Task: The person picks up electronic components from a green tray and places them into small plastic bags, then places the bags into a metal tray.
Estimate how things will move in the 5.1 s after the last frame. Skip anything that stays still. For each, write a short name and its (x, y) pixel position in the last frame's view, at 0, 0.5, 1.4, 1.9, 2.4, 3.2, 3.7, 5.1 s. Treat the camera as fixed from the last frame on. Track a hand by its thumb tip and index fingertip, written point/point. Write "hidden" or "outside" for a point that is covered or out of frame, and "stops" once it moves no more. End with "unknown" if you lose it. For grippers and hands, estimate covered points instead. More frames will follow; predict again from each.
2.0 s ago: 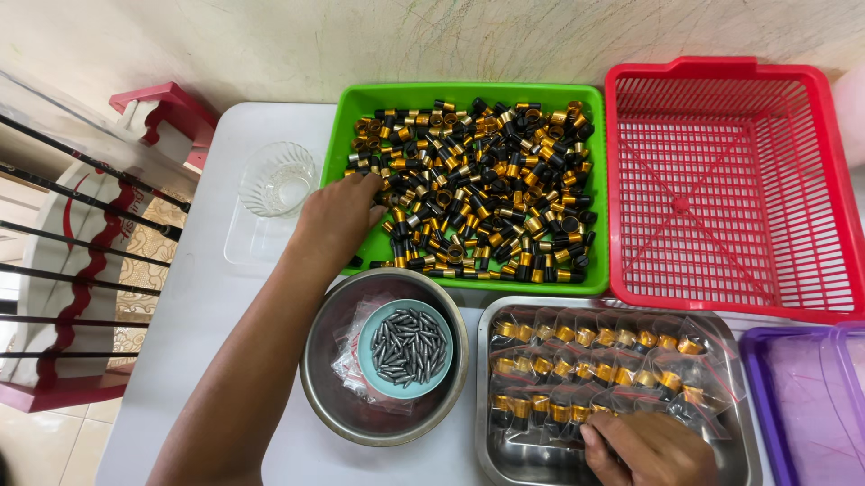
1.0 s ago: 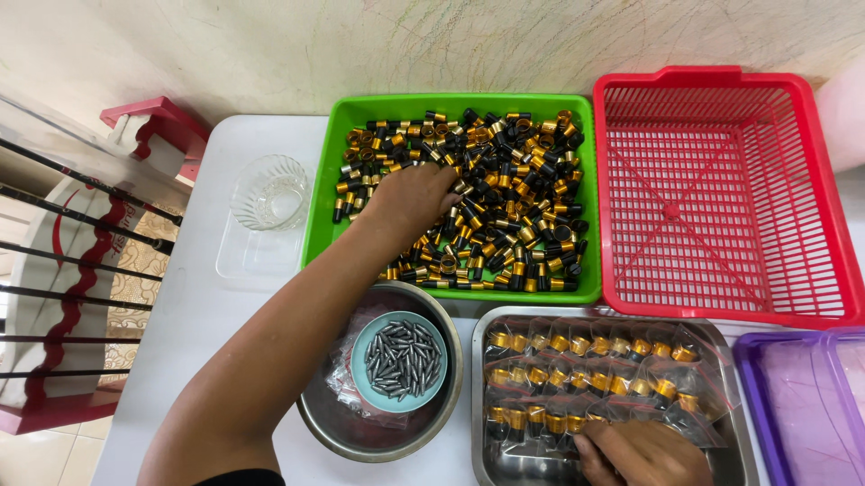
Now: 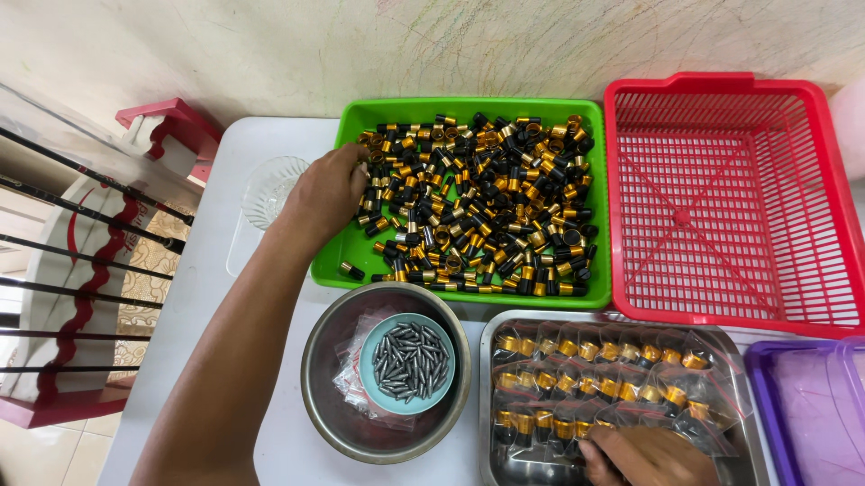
handful of black and gold components: hidden hidden (354, 188) (373, 181) hidden hidden hidden (358, 186)
left hand: (357, 168)/(366, 157) (382, 236)/(373, 216) (355, 187)/(366, 186) (386, 169)/(392, 180) (409, 175)/(409, 163) (414, 206)/(397, 198) (430, 200)/(428, 173) (363, 135)/(354, 174)

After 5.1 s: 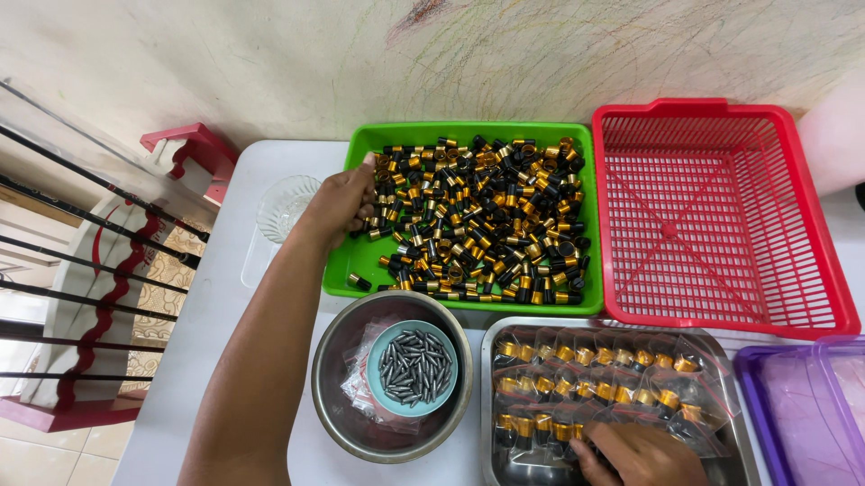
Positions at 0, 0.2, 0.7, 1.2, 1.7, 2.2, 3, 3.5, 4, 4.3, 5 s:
handful of black and gold components: (368, 203) (370, 200) (376, 186) (381, 173) (387, 160) (390, 158) (472, 164) (460, 165) (448, 165) (430, 177) (417, 182)
left hand: (373, 156)/(364, 191) (378, 171)/(374, 187) (412, 167)/(401, 152) (419, 164)/(404, 170) (393, 135)/(387, 152) (412, 125)/(402, 147) (497, 175)/(482, 182) (506, 219)/(478, 210) (476, 172)/(453, 191) (441, 159)/(447, 165) (439, 171)/(430, 179)

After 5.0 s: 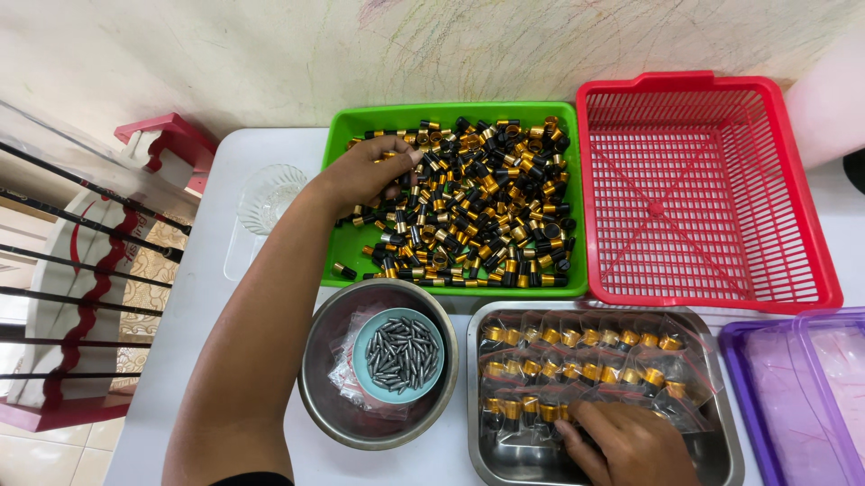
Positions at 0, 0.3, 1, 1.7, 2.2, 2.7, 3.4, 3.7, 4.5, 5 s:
handful of black and gold components: (397, 166) (409, 165) (488, 186) (466, 194) (450, 200) (458, 220) (441, 214) hidden hidden hidden
left hand: (419, 154)/(410, 163) (424, 176)/(427, 171) (488, 193)/(494, 194) (459, 237)/(465, 219) (470, 211)/(461, 199) (474, 230)/(480, 229) (448, 221)/(449, 213) (458, 251)/(498, 237) (461, 255)/(486, 243) (452, 269)/(484, 262)

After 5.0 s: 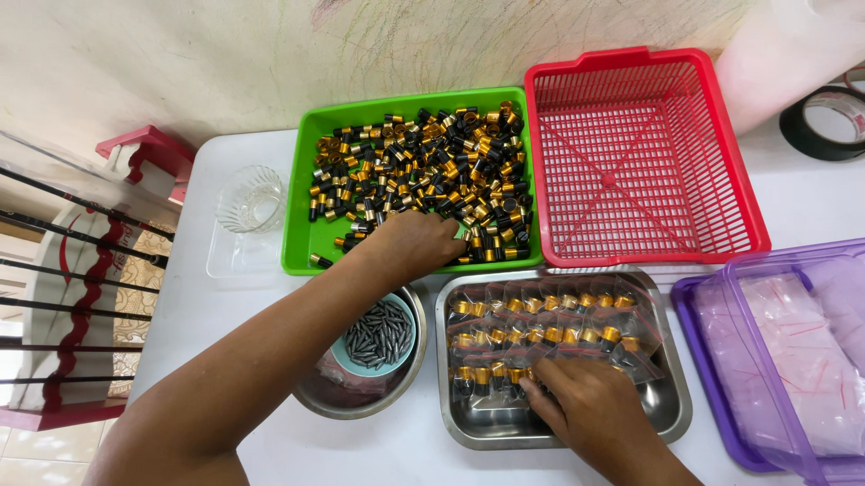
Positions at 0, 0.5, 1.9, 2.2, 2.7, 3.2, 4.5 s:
handful of black and gold components: hidden (430, 204) (388, 323) (374, 337) stops
left hand: (422, 252)/(452, 242) (462, 214)/(455, 210) (390, 337)/(388, 307) (358, 316)/(369, 295) (311, 341)/(311, 331) (336, 361)/(320, 345) (330, 327)/(329, 321)

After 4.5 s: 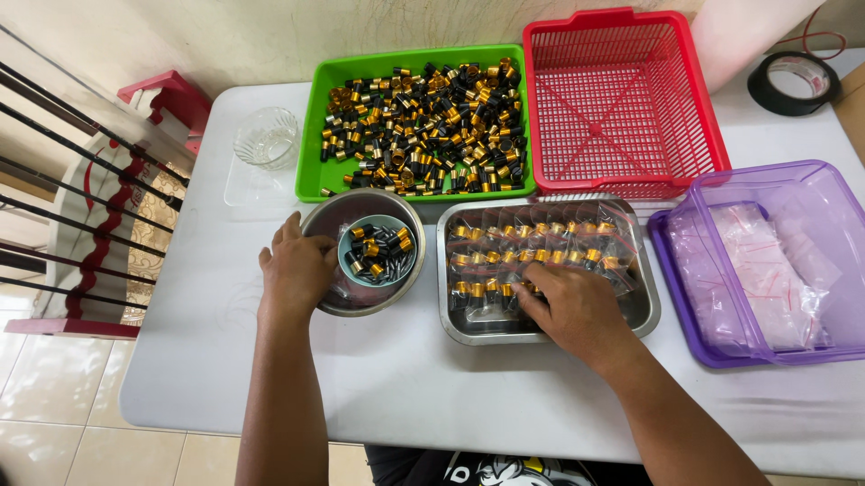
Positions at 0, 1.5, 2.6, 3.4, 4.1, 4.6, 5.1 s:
small clear zip bag: (334, 243) (330, 229) (524, 238) (518, 241) (521, 263) (525, 253) (525, 248)
left hand: (337, 249)/(335, 248) (328, 228)/(325, 230) (513, 252)/(508, 218) (508, 248)/(494, 207) (539, 282)/(532, 266) (526, 263)/(513, 241) (523, 260)/(516, 218)
right hand: (514, 286)/(526, 285) (513, 284)/(524, 286) (546, 238)/(536, 238) (542, 236)/(536, 241) (528, 244)/(541, 283) (558, 246)/(559, 218) (532, 251)/(537, 227)

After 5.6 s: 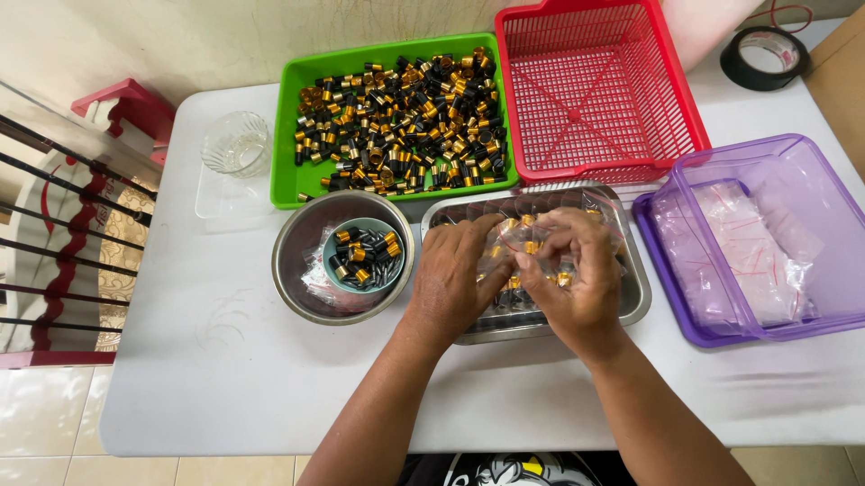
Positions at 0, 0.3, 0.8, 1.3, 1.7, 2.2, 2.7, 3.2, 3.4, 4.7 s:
small clear zip bag: (511, 243) (508, 245) (502, 254) (510, 246) (504, 241) (531, 225) (527, 227) (522, 229) (515, 237) (506, 253)
left hand: (518, 261)/(501, 215) (511, 262)/(505, 220) (514, 269)/(509, 221) (495, 240)/(495, 231) (479, 229)/(477, 233) (491, 242)/(487, 218) outside/(646, 469) (574, 320)/(577, 307) (513, 255)/(499, 262) (521, 260)/(512, 228)
right hand: (523, 255)/(550, 214) (510, 264)/(531, 216) (500, 262)/(499, 256) (510, 237)/(505, 247) (533, 233)/(526, 237) (568, 211)/(555, 226) (548, 227)/(546, 224) (548, 228)/(549, 237) (542, 223)/(538, 241) (409, 249)/(430, 244)

